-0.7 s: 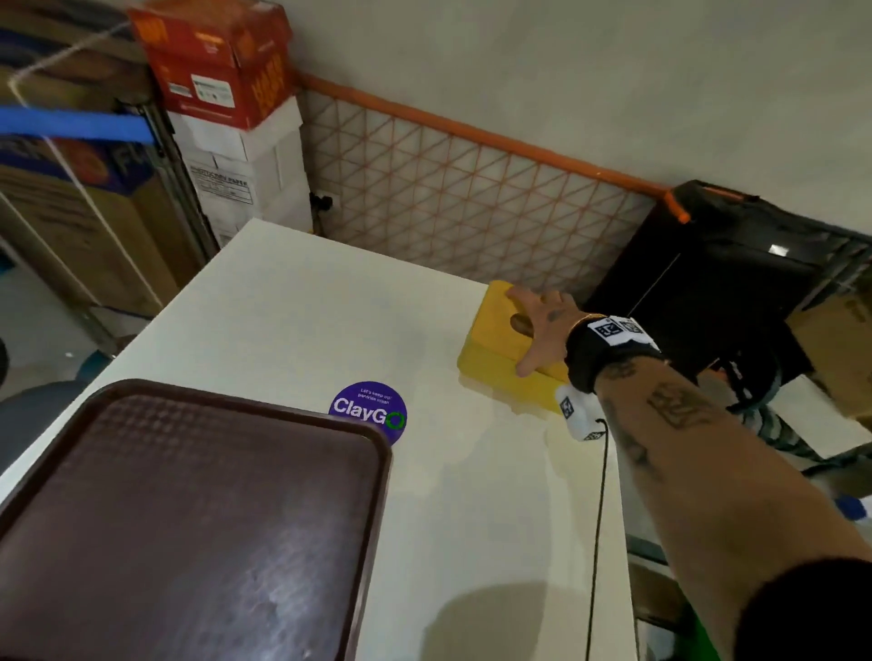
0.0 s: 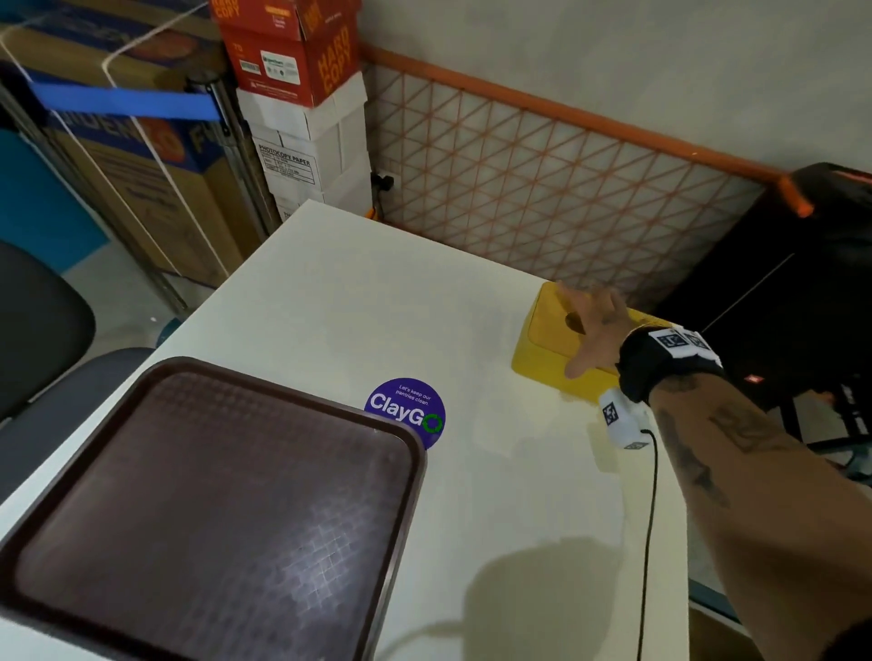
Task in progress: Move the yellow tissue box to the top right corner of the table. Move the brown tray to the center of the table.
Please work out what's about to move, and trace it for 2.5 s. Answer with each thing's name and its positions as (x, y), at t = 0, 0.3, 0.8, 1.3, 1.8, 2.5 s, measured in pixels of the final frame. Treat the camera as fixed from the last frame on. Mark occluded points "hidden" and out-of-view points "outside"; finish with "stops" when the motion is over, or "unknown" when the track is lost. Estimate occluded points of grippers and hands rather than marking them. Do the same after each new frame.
brown plastic tray: (218, 518) (218, 518) (211, 523) (248, 440) (332, 352) (343, 330)

